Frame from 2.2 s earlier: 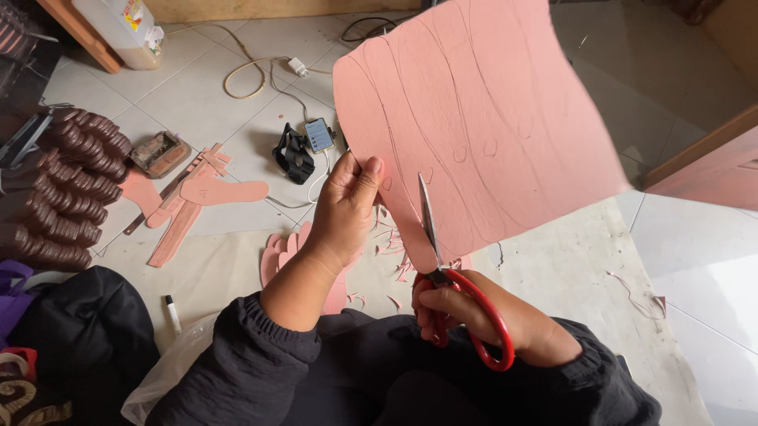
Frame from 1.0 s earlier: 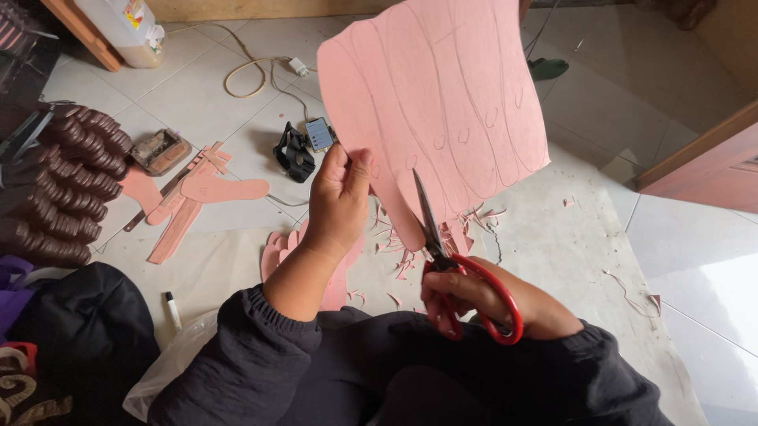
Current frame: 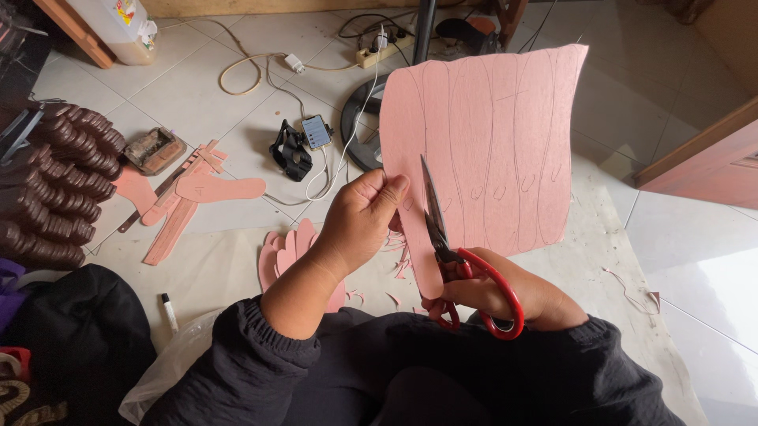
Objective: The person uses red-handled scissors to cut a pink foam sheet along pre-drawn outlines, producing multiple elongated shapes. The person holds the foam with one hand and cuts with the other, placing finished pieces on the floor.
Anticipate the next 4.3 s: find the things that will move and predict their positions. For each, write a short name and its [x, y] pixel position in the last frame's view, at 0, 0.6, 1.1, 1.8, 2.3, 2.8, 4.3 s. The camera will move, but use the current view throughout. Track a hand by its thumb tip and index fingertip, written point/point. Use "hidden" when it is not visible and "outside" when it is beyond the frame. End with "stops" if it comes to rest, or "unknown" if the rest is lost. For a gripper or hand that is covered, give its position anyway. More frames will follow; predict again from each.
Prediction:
red-handled scissors: [445, 253] [451, 248] [451, 249] [451, 247] [455, 244] [456, 251] [466, 248]
pink foam sheet with outlines: [486, 151] [473, 132] [475, 136] [476, 141] [482, 139] [480, 141] [477, 156]
left hand: [403, 181]/[403, 203] [406, 188]/[417, 197] [408, 189]/[419, 199] [410, 187]/[414, 207] [410, 181]/[423, 194] [401, 174]/[404, 185] [415, 199]/[428, 206]
right hand: [437, 291]/[433, 298] [437, 256]/[428, 271] [434, 255]/[433, 284] [432, 268]/[437, 289] [433, 259]/[442, 288] [438, 275]/[447, 286] [444, 266]/[446, 286]

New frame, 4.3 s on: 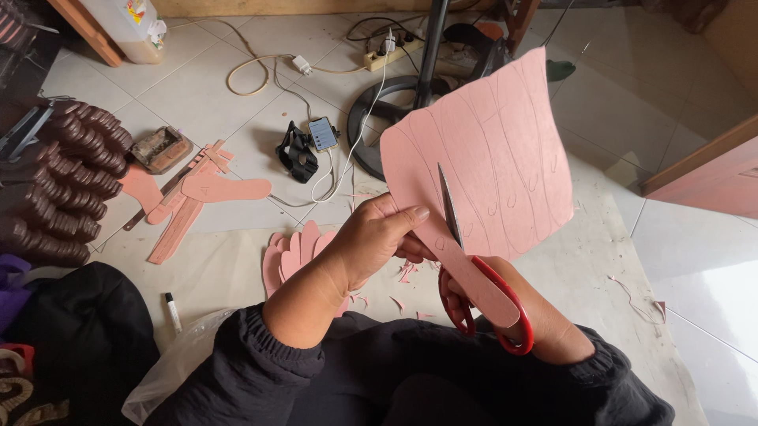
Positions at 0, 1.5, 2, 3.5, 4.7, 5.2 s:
red-handled scissors: [473, 259] [447, 223] [468, 260] [476, 261] stops
pink foam sheet with outlines: [486, 166] [491, 151] [515, 170] [530, 173] [542, 176] [541, 178]
left hand: [423, 208]/[435, 215] [404, 183]/[417, 187] [418, 202]/[422, 199] [433, 212]/[432, 212] [424, 183]/[417, 185] [424, 183]/[423, 191]
right hand: [451, 277]/[452, 296] [444, 275]/[451, 290] [449, 296]/[462, 307] [456, 288]/[468, 298] [459, 283]/[468, 283] [461, 284]/[469, 284]

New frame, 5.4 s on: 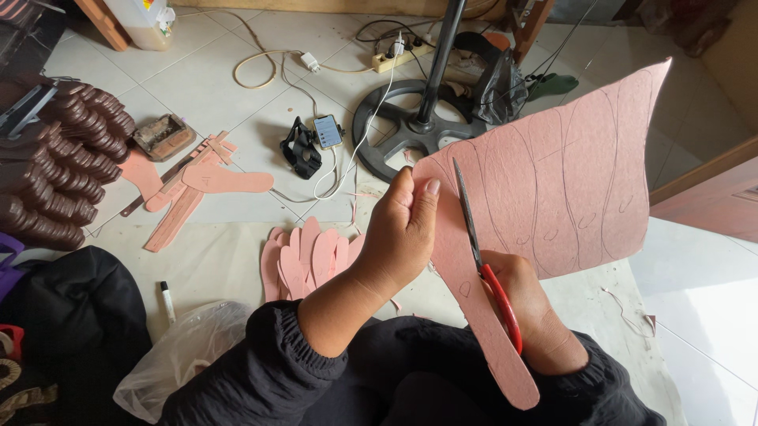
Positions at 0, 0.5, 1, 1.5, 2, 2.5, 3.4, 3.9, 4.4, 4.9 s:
pink foam sheet with outlines: [557, 187] [563, 205] [562, 210] [560, 222] [567, 221] [564, 230] [569, 233] [565, 237] [561, 235] [563, 247]
left hand: [437, 184]/[435, 187] [447, 195]/[440, 201] [448, 196]/[442, 203] [455, 208]/[448, 216] [458, 205]/[452, 213] [464, 217]/[467, 217] [471, 225]/[486, 219] [474, 235]/[492, 226] [474, 235]/[482, 236] [474, 244]/[484, 238]
right hand: [468, 282]/[477, 287] [471, 273]/[474, 278] [477, 273]/[480, 286] [477, 280]/[471, 289] [479, 276]/[478, 290] [473, 274]/[471, 287] [484, 278]/[483, 289] [478, 283]/[475, 290] [482, 280]/[480, 289] [484, 289]/[476, 290]

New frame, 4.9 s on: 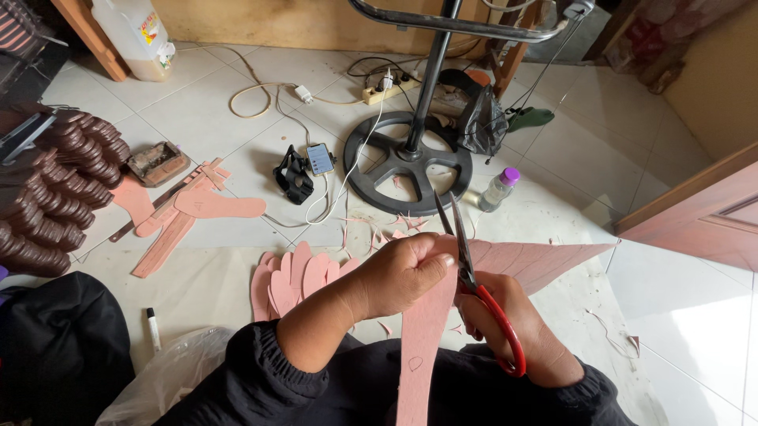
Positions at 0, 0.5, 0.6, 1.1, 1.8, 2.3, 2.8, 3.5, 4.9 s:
red-handled scissors: [469, 282] [477, 280] [482, 270] [497, 262] [555, 239] [562, 237] [541, 235] [475, 261] [526, 240]
pink foam sheet with outlines: [527, 262] [465, 270] [454, 271] stops
pink foam insole cutout: hidden [395, 338] [410, 332] [409, 232] [479, 253] [428, 235] [415, 218] [418, 215] [410, 218]
left hand: [450, 262]/[460, 257] [444, 268]/[449, 271] [435, 250]/[440, 242] [368, 185]/[380, 192] [459, 261]/[449, 245] [422, 223]/[434, 225] [406, 208]/[416, 201] [407, 208]/[411, 194] [372, 196]/[360, 167]
right hand: [462, 306]/[456, 307] [468, 295]/[473, 313] [471, 286]/[471, 308] [467, 279]/[465, 284] [512, 247]/[508, 247] [530, 243]/[518, 249] [512, 243]/[500, 246] [442, 278]/[443, 278] [492, 257]/[489, 259]

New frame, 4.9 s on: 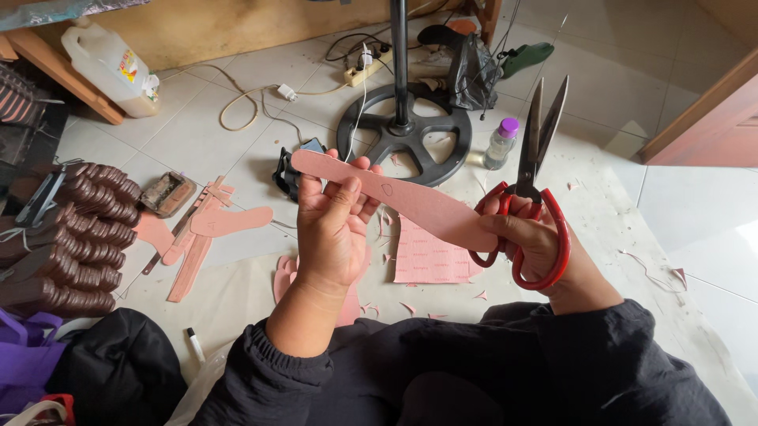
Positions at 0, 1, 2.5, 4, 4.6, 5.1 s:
red-handled scissors: [525, 193] [492, 205] [481, 215] [562, 197] [512, 208] [463, 245]
pink foam insole cutout: [397, 196] [421, 232] [427, 241] [395, 183] [422, 236] [433, 243]
left hand: [351, 183]/[333, 155] [393, 194]/[384, 164] [396, 194]/[398, 181] [334, 168]/[309, 139] [400, 193]/[409, 193] [410, 196]/[406, 200]
right hand: [491, 218]/[489, 221] [455, 239]/[460, 238] [453, 251]/[458, 245] [521, 204]/[514, 215] [475, 231]/[475, 235] [451, 280]/[447, 260]

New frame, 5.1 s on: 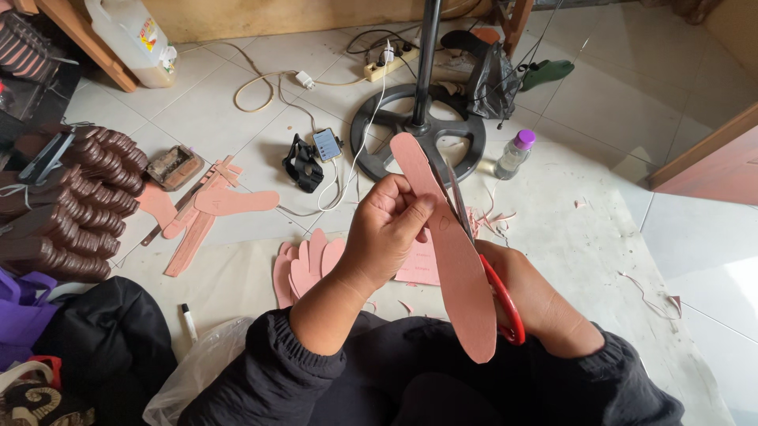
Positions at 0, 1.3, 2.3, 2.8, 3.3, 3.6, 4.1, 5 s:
red-handled scissors: [477, 252] [475, 256] [478, 262] [478, 264] [457, 220] [449, 207] [467, 246] [458, 225]
pink foam insole cutout: [451, 246] [451, 252] [454, 259] [453, 258] [462, 265] [463, 262] [460, 283] [488, 300]
left hand: [433, 197]/[428, 201] [432, 200]/[429, 205] [432, 207]/[430, 208] [431, 205]/[431, 208] [437, 210]/[441, 212] [437, 209]/[438, 213] [436, 214]/[436, 214] [429, 219]/[437, 216]
right hand: [462, 285]/[459, 265] [461, 287]/[461, 284] [457, 287]/[460, 290] [458, 286]/[462, 287] [457, 283]/[460, 280] [459, 275]/[460, 273] [457, 274]/[463, 276] [467, 299]/[467, 296]

